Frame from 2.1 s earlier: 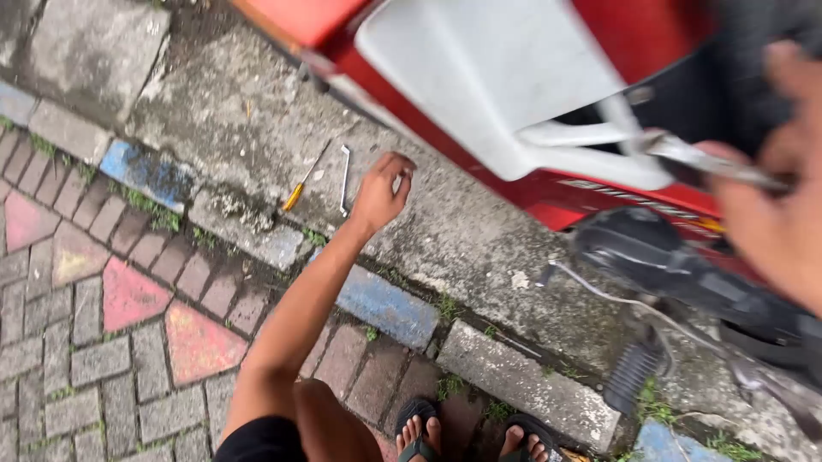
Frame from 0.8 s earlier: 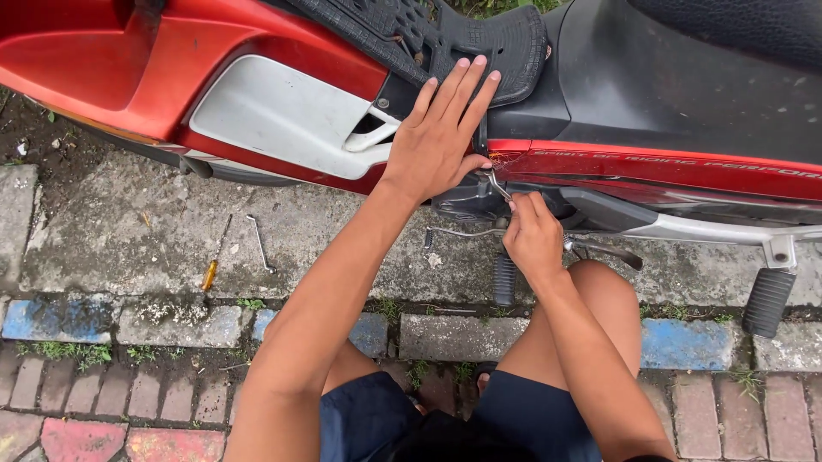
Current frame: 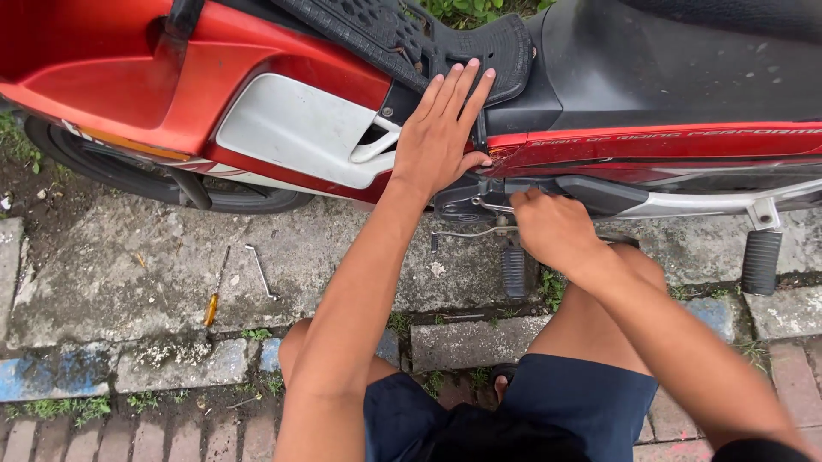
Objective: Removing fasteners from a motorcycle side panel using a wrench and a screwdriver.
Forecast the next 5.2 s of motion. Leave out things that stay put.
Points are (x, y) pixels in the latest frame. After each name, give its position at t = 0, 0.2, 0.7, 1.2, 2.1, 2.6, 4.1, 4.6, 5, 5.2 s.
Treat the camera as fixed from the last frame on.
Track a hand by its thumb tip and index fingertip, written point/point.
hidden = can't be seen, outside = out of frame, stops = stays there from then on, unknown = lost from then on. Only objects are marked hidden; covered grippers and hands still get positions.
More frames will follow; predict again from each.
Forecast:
silver offset ring wrench: (506, 209) (512, 203) (506, 201) (526, 184) (522, 195) (513, 192) (520, 182) (504, 195) stops
left hand: (491, 161)/(491, 73) (463, 138)/(495, 58) (462, 125)/(490, 62) (465, 102)/(492, 60) (452, 98)/(496, 55) (455, 98)/(495, 56) (477, 151)/(495, 68) (475, 158)/(495, 70) (472, 160)/(488, 79) (477, 159)/(463, 111)
right hand: (537, 222)/(526, 211) (520, 209)/(517, 211) (515, 208)/(511, 207) (551, 195)/(543, 190) (534, 201)/(531, 201) (528, 199)/(521, 197) (544, 187)/(543, 191) (516, 202)/(511, 197) (525, 204)/(519, 202) (521, 199)/(515, 200)

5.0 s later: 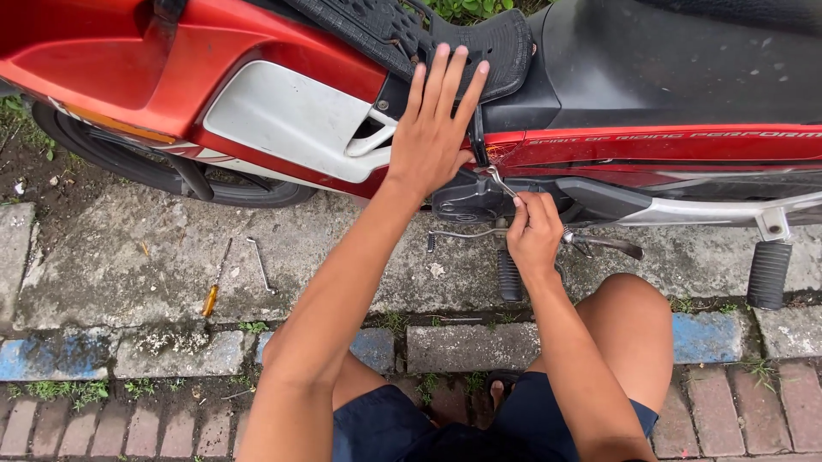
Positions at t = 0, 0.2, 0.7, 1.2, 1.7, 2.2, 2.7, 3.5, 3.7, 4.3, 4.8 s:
silver offset ring wrench: (510, 193) (506, 193) (518, 180) (531, 200) (540, 210) (542, 212) (542, 211) stops
left hand: (470, 154)/(485, 70) (474, 153)/(460, 101) (470, 162)/(436, 115) (473, 176)/(463, 172) (484, 169)/(481, 173) stops
right hand: (523, 202)/(517, 199) (519, 196)/(513, 197) (526, 183)/(531, 185) (545, 204)/(551, 205) (553, 214)/(548, 215) (556, 219)/(550, 219) (555, 218)/(549, 220) (556, 220)/(548, 221) stops

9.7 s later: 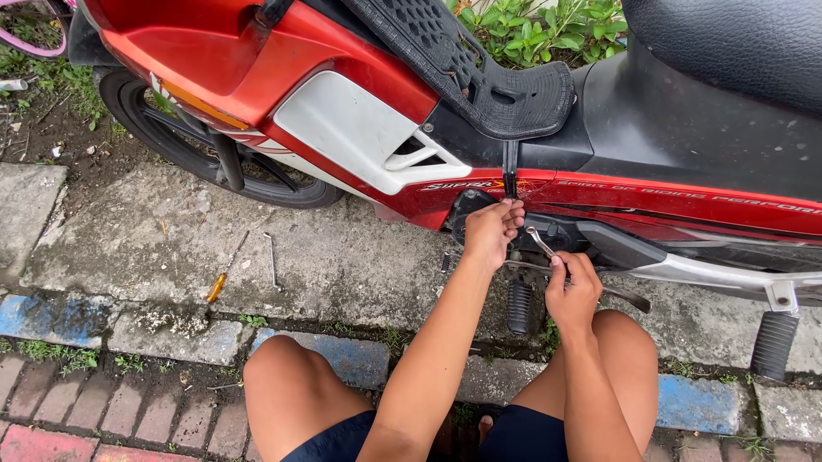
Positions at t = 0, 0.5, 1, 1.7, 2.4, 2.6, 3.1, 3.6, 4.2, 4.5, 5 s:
silver offset ring wrench: (547, 249) (547, 247) (550, 248) (549, 250) (548, 250) (550, 250) (554, 249) (553, 245) (555, 246) (555, 247) (566, 248)
right hand: (561, 255)/(553, 256) (561, 254)/(553, 254) (564, 255)/(557, 256) (565, 256)/(556, 256) (563, 256)/(555, 255) (564, 257)/(556, 256) (568, 256)/(560, 256) (568, 253)/(559, 253) (568, 254)/(560, 254) (568, 253)/(560, 254) (578, 254)/(570, 254)

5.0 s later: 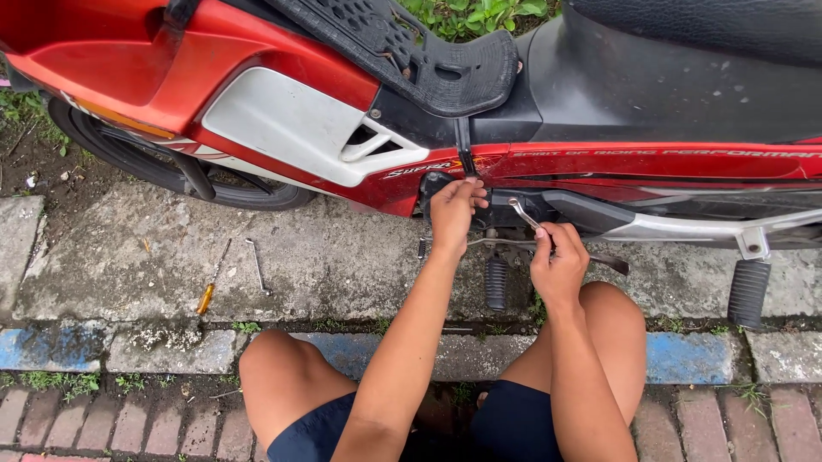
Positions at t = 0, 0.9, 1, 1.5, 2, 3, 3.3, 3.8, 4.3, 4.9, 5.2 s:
silver offset ring wrench: (533, 223) (508, 211) (498, 199) (500, 190) (508, 189) (504, 192) (512, 197) (508, 195) (481, 207) (514, 191) (494, 208)
left hand: (471, 181)/(482, 183) (472, 161)/(476, 157) (470, 159)/(465, 164) (466, 155)/(466, 157) (459, 162)/(476, 118) (471, 164)/(479, 93) stops
right hand: (546, 227)/(538, 228) (493, 208)/(490, 209) (479, 200)/(477, 199) (481, 184)/(469, 196) (482, 181)/(475, 192) (482, 180)/(464, 183) (481, 178)/(470, 186) (483, 181)/(471, 190) (489, 214)/(484, 218) (506, 178)/(511, 192) (467, 221)/(471, 230)

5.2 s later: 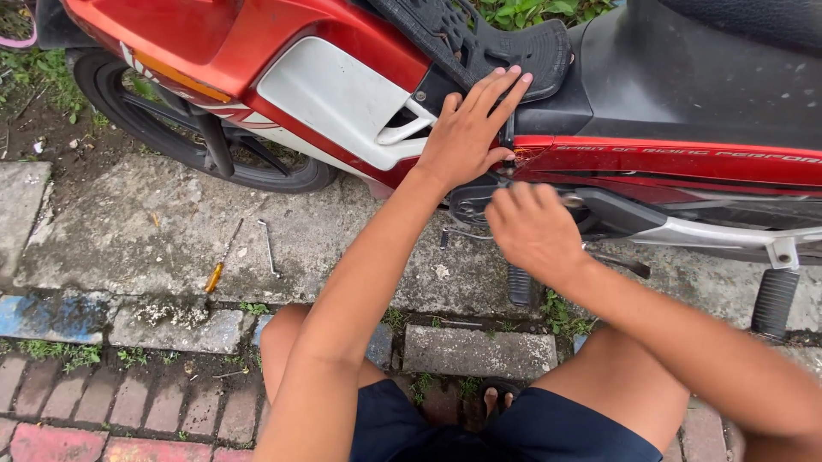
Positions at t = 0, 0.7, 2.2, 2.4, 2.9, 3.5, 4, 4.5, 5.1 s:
silver offset ring wrench: (533, 199) (521, 195) (538, 194) (534, 190) (534, 193) (534, 190) (523, 190) stops
right hand: (504, 210)/(507, 219) (529, 201)/(527, 201) (504, 175)/(502, 178) (519, 175)/(500, 177) (509, 179)/(511, 179) (512, 176)/(506, 179) (508, 176)/(507, 182) (506, 178)/(511, 180) (504, 182)/(513, 179)

